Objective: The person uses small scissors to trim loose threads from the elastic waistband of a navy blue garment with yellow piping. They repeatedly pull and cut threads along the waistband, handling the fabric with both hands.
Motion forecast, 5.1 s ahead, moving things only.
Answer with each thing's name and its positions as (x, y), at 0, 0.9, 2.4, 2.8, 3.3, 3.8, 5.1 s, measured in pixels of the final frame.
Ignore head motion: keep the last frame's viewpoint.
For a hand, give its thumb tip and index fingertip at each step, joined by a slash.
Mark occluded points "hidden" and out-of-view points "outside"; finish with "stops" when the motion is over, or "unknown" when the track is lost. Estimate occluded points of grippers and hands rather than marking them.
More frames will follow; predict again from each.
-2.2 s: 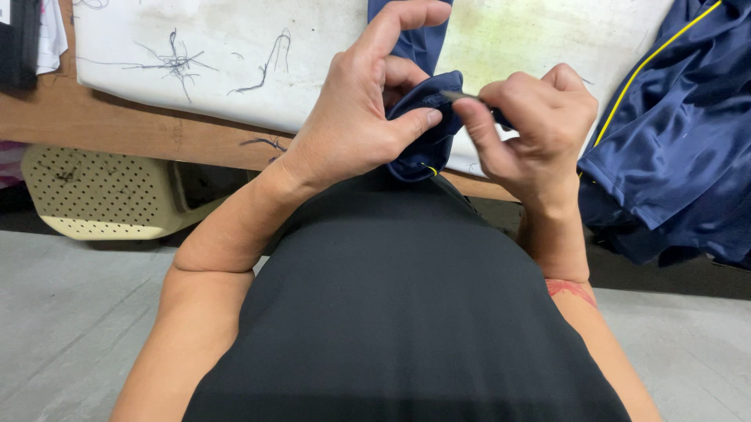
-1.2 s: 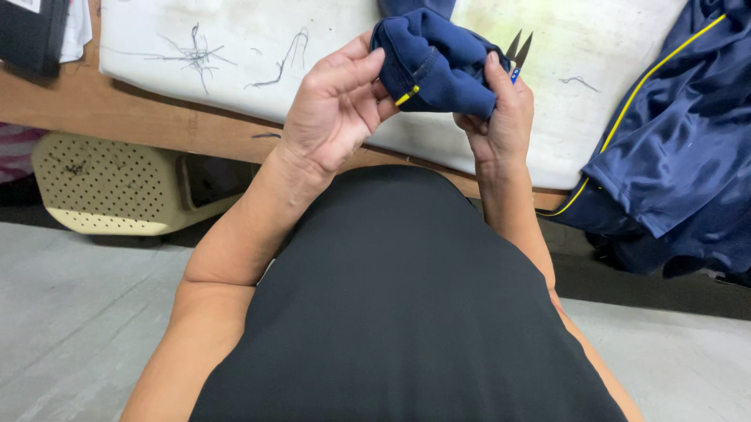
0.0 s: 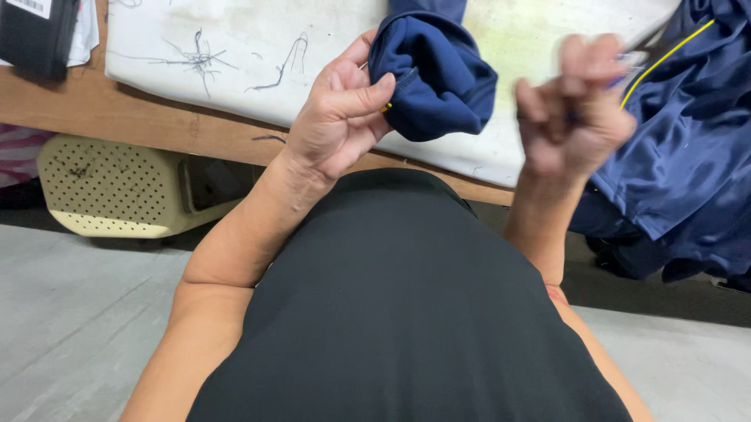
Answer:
blue-handled thread snips: (622, 64) (491, 89) (650, 77) (499, 95) (515, 67) (535, 31) hidden
navy pants with yellow piping: (432, 68) (415, 50) outside outside outside outside (383, 41)
left hand: (390, 82)/(403, 29) (333, 31)/outside (474, 127)/(507, 118) outside unknown
right hand: (621, 69)/(598, 89) (471, 95)/(462, 105) (597, 66)/(624, 45) (467, 109)/(535, 63) outside (505, 52)/outside unknown

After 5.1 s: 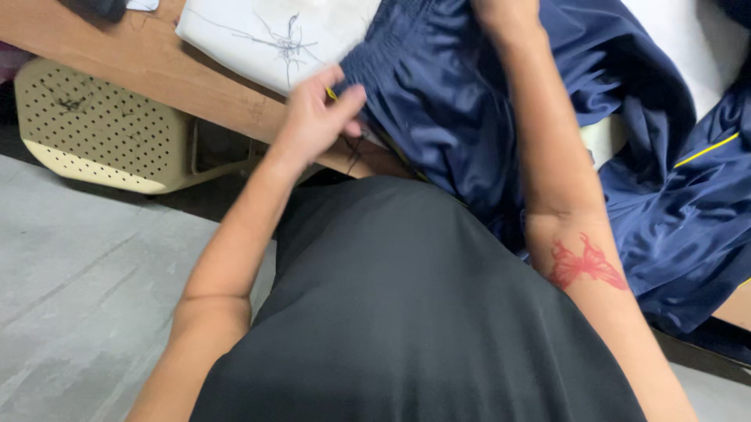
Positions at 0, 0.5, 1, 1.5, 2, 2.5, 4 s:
blue-handled thread snips: hidden hidden (514, 96) (477, 57) (448, 71) (595, 109) hidden
navy pants with yellow piping: (452, 100) (497, 33) (465, 36) (457, 45) (469, 46) (420, 11) outside
navy pants with yellow piping: (686, 205) (686, 205) (686, 205) (686, 205) (686, 205) (686, 205) outside
left hand: (365, 79)/(361, 70) (351, 58)/(357, 54) (358, 75)/(380, 53) (420, 75)/(413, 72) (409, 63)/(399, 68) (330, 90)/(328, 92) (368, 96)/(396, 79)

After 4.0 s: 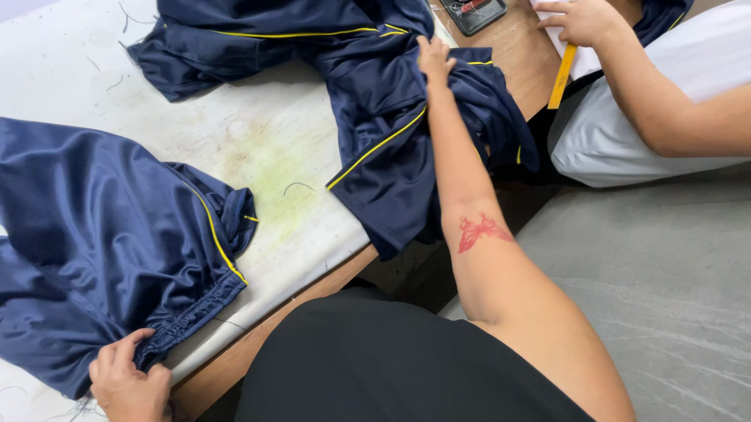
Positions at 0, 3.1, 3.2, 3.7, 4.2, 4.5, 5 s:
blue-handled thread snips: hidden (238, 228) (221, 262) (190, 283) (183, 301) (184, 292) (187, 304)
navy pants with yellow piping: (111, 246) (190, 269) (187, 279) (173, 292) stops
navy pants with yellow piping: (387, 105) (216, 250) stops
left hand: (151, 369)/(150, 338) (220, 306)/(179, 311) (217, 294)/(191, 302) (169, 311)/(167, 318) (170, 313)/(165, 322) (155, 314)/(156, 323) (160, 309)/(160, 320)
right hand: (411, 29)/(409, 18) (210, 226)/(181, 238) (201, 257)/(187, 264) (193, 279)/(194, 273) (184, 300)/(205, 287) (188, 292)/(194, 283) (191, 300)/(213, 283)

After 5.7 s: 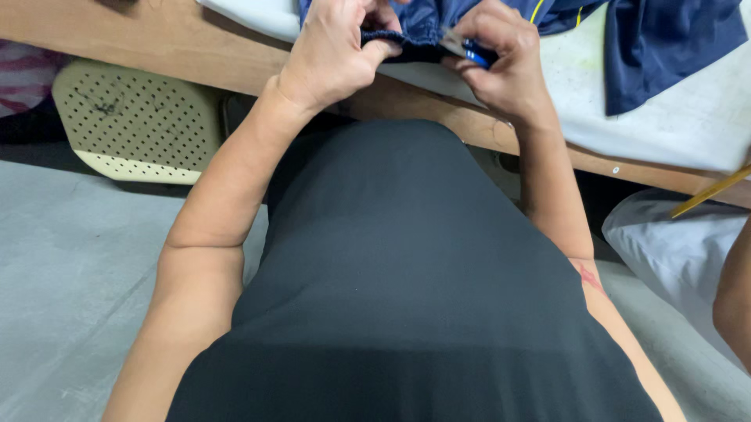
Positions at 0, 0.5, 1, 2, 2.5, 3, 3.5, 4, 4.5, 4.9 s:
blue-handled thread snips: (465, 48) (463, 19) (507, 22) (456, 69) (475, 65) (506, 47) (484, 61) (493, 41) (506, 23) (511, 8)
navy pants with yellow piping: (422, 21) (414, 16) (427, 14) (449, 12) (450, 11) (446, 11) (451, 7) (451, 13) (454, 47) (448, 48)
left hand: (387, 46)/(387, 27) (386, 45)/outside (402, 53)/(401, 39) (403, 41)/(403, 49) (411, 40)/(406, 52) (418, 42)/(415, 51) (424, 50)/(424, 55) (424, 42)/(417, 54) (442, 56)/(454, 26) (450, 44)/(457, 22)
right hand: (442, 58)/(449, 34) (417, 16)/(425, 24) (467, 32)/(470, 42) (442, 68)/(465, 69) (460, 58)/(478, 66) (479, 41)/(493, 27) (474, 60)/(490, 61) (490, 52)/(503, 57) (474, 18)/(475, 18) (485, 10)/(484, 23)

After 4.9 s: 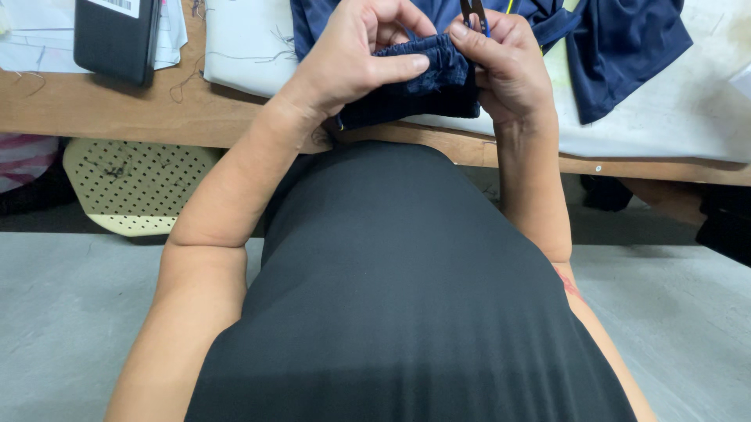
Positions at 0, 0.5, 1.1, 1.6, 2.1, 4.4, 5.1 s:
blue-handled thread snips: (475, 16) (473, 17) (434, 36) (457, 25) (469, 47) hidden (632, 50)
navy pants with yellow piping: (422, 61) (421, 57) (411, 59) (406, 59) (425, 53) (404, 38) (436, 44)
left hand: (424, 57)/(426, 36) (405, 1)/(399, 27) outside/(399, 16) (372, 7)/(386, 25) (398, 29)/(393, 38) (242, 13)/(244, 38) (255, 24)/(241, 30)
right hand: (451, 22)/(453, 33) outside/(434, 8) (425, 31)/(442, 42) (422, 18)/outside (463, 46)/(467, 38) (537, 1)/(545, 2) (617, 46)/(593, 46)

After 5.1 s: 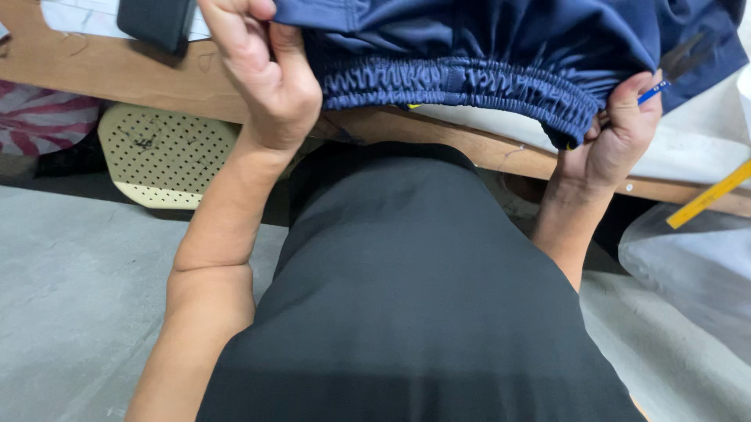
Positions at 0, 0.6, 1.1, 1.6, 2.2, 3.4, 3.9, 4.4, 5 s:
blue-handled thread snips: (663, 77) (677, 81) (677, 83) (614, 50) (541, 102) (572, 50) (579, 57) (638, 64) (544, 102)
navy pants with yellow piping: (458, 49) (470, 53) (465, 60) (453, 42) (437, 68) (446, 55) (453, 55) (427, 52) (442, 47)
left hand: (280, 10)/(265, 15) (279, 3)/(259, 6) (281, 1)/(259, 14) (292, 49)/(328, 17) (316, 82)/(344, 68) unknown
right hand: (648, 72)/(623, 69) (659, 74)/(640, 73) (654, 82)/(639, 83) (599, 22)/(596, 27) (534, 92)/(536, 81) (557, 40)/(555, 70) (562, 42)/(562, 65) (628, 58)/(615, 67) (519, 96)/(547, 84)

